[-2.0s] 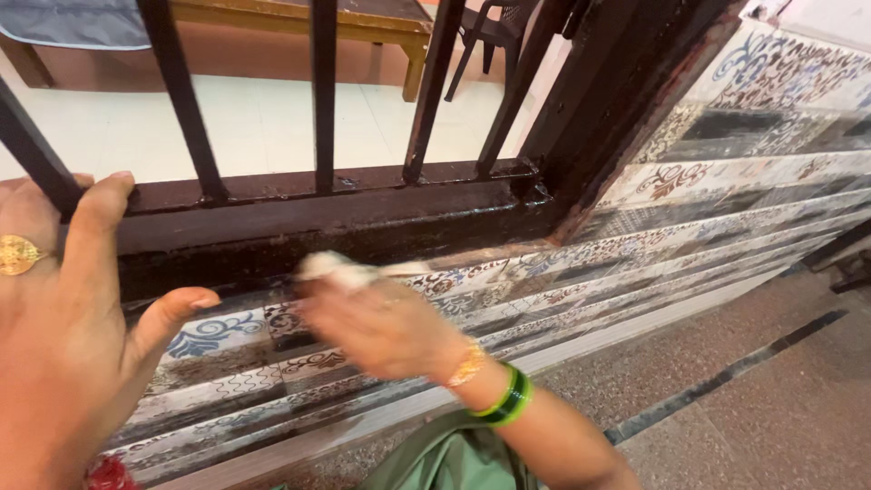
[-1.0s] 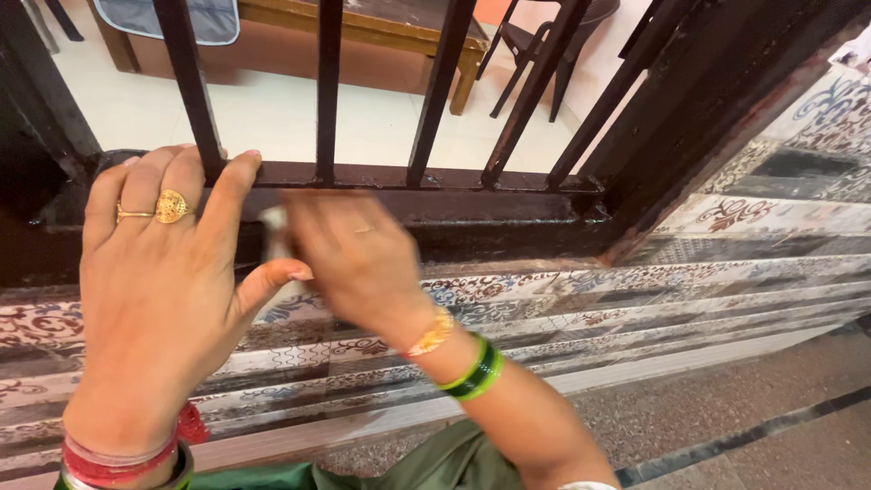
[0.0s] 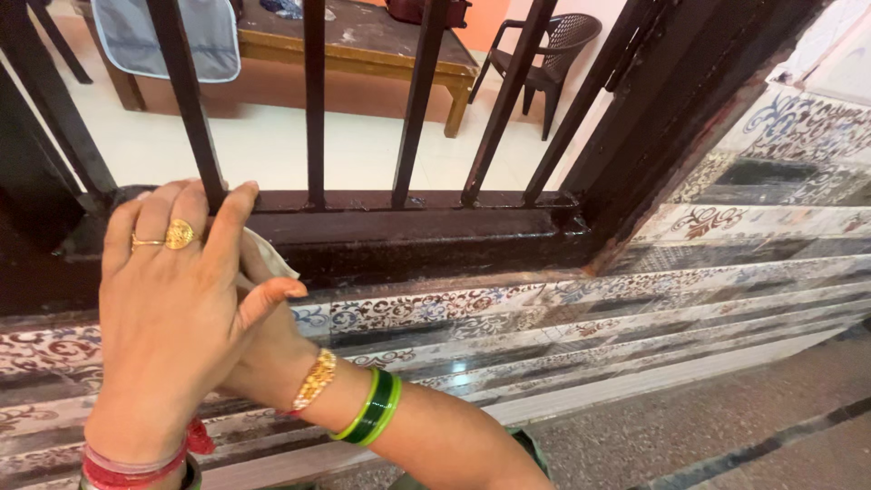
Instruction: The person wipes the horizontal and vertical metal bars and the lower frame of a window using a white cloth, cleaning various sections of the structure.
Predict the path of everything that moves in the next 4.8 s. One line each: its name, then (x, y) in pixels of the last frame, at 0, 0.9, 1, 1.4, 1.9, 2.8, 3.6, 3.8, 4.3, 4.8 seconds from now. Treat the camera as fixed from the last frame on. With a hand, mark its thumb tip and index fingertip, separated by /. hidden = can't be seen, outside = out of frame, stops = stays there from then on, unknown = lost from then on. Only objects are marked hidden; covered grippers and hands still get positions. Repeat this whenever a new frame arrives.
white cleaning cloth: (265, 259) (477, 280) (384, 285) (54, 292) (452, 251) (384, 249) (491, 230) (469, 228) (255, 221) (318, 238)
left hand: (305, 281)/(240, 183) (277, 303)/(239, 191) (277, 301)/(241, 187) (284, 299)/(242, 183) (209, 279)/(160, 208) (218, 251)/(153, 177) (180, 235)/(165, 197) (177, 238)/(138, 201) (192, 236)/(120, 194) (238, 274)/(121, 196)
right hand: (162, 331)/(173, 275) (459, 317)/(453, 290) (388, 338)/(373, 301) (158, 378)/(152, 330) (415, 295)/(451, 227) (361, 261)/(376, 222) (467, 232)/(470, 207) (439, 226)/(447, 207) (179, 267)/(179, 214) (283, 266)/(324, 256)

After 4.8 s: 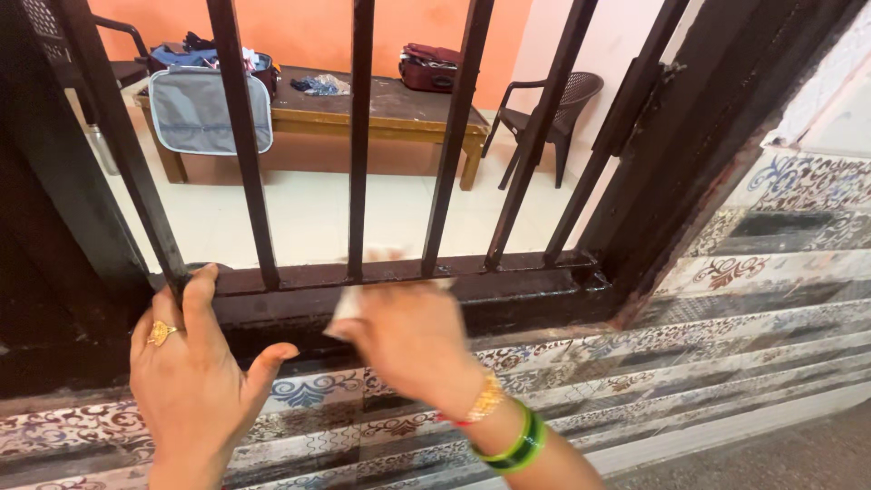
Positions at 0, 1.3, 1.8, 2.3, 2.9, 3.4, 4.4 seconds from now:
white cleaning cloth: (365, 302) (483, 252) (443, 262) (459, 260) (445, 262) (460, 254) (554, 301)
left hand: (300, 340)/(206, 273) (278, 338)/(203, 273) (278, 338)/(206, 274) (274, 339)/(207, 271) stops
right hand: (334, 329)/(369, 318) (544, 266)/(517, 240) (455, 285)/(446, 269) (460, 290)/(445, 253) (458, 284)/(440, 247) (472, 302)/(447, 259) (591, 274)/(594, 266)

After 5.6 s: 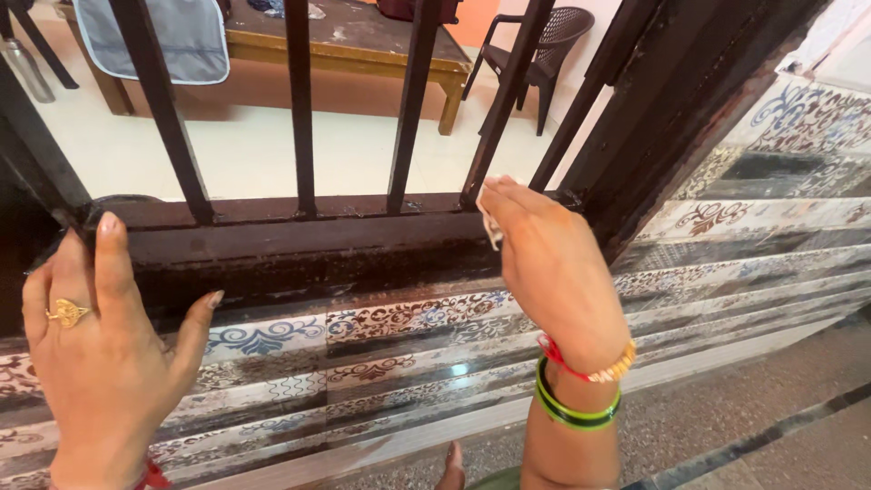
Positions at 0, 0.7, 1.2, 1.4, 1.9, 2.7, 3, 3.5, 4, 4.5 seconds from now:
white cleaning cloth: (490, 218) (576, 190) (547, 217) (551, 216) (545, 210) (323, 227) (324, 232) (264, 295) (213, 255) (215, 253)
right hand: (513, 221)/(485, 195) (576, 172)/(576, 165) (558, 213)/(541, 198) (560, 219)/(549, 198) (547, 198)/(548, 194) (335, 235)/(317, 182) (343, 253)/(325, 198) (235, 303)/(247, 290) (238, 238)/(222, 192) (236, 259)/(222, 196)

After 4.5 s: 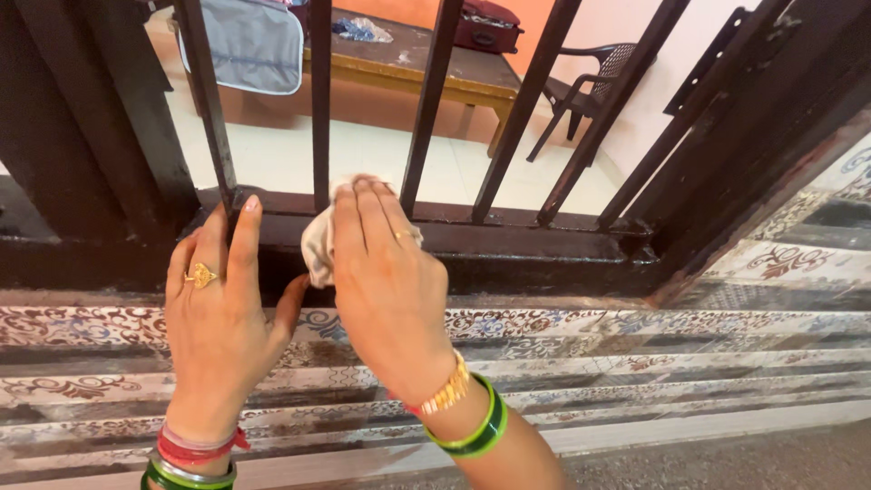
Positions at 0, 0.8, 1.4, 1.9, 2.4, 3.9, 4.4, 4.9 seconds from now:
white cleaning cloth: (332, 237) (266, 237) (276, 222) (301, 241) (262, 233) hidden (295, 254) (411, 247)
left hand: (298, 279)/(252, 202) (299, 290)/(275, 223) (293, 276)/(236, 214) (304, 284)/(254, 220) (284, 298)/(282, 223) (369, 224)/(305, 119) (326, 96)/(344, 32) (348, 118)/(326, 100)
right hand: (347, 244)/(346, 188) (275, 266)/(281, 200) (268, 244)/(270, 189) (293, 297)/(281, 231) (283, 282)/(278, 223) (296, 292)/(298, 264) (296, 307)/(319, 243) (384, 285)/(419, 249)

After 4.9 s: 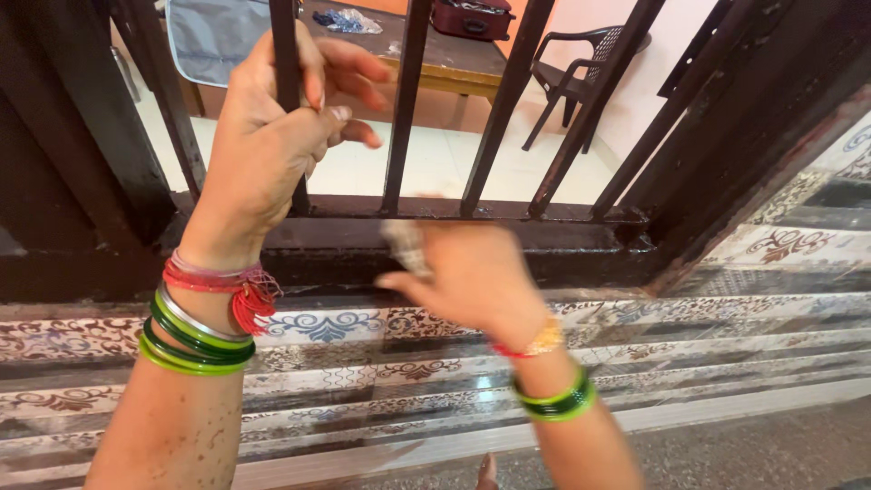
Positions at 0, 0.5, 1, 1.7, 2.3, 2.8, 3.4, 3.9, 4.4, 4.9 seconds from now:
white cleaning cloth: (407, 245) (471, 244) (534, 244) (533, 247) (533, 250) (431, 242) (303, 260) (569, 250) (336, 235) (394, 237)
left hand: (333, 114)/(307, 96) (306, 95)/(310, 114) (309, 88)/(296, 124) (309, 87)/(296, 122) (309, 88)/(292, 125) (307, 89)/(293, 124) (303, 88)/(287, 127) (313, 88)/(293, 129) (307, 91)/(293, 126) (313, 91)/(305, 116)
right hand: (381, 285)/(415, 246) (279, 273)/(295, 256) (496, 259)/(533, 243) (250, 305)/(256, 249) (490, 278)/(545, 227) (397, 278)/(444, 258) (288, 293)/(323, 225) (530, 267)/(571, 233) (302, 271)/(351, 249) (277, 269)/(283, 244)

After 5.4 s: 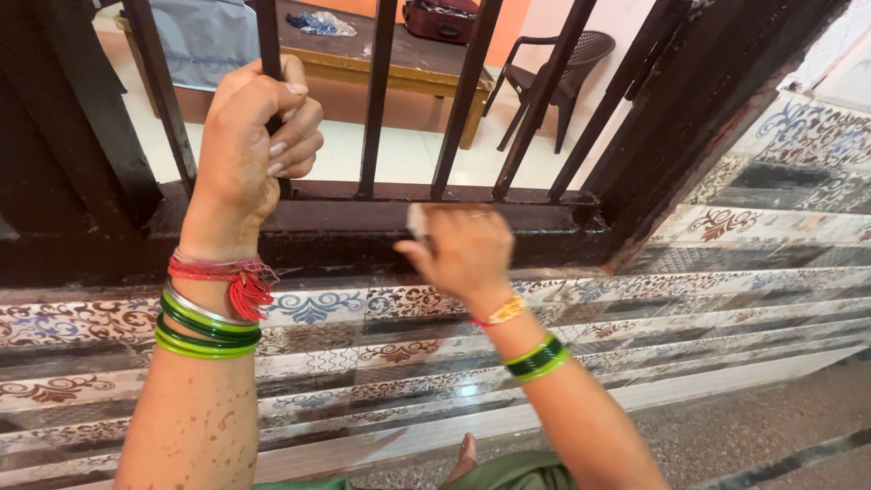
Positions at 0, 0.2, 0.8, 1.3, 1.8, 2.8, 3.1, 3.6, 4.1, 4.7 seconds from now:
white cleaning cloth: (418, 222) (507, 216) (395, 225) (280, 236) (518, 223) (499, 213) (504, 232) (493, 186) (436, 206) (451, 213)
left hand: (291, 85)/(283, 108) (288, 86)/(280, 105) (301, 86)/(300, 93) (295, 84)/(291, 104) (282, 86)/(279, 116) (298, 88)/(284, 113) (293, 83)/(279, 110) stops
right hand: (398, 245)/(432, 231) (493, 217)/(521, 236) (278, 253)/(303, 235) (276, 252)/(296, 216) (502, 208)/(520, 234) (505, 219)/(516, 182) (525, 218)/(512, 180) (541, 183)/(531, 132) (439, 257)/(455, 181) (456, 264)/(469, 181)

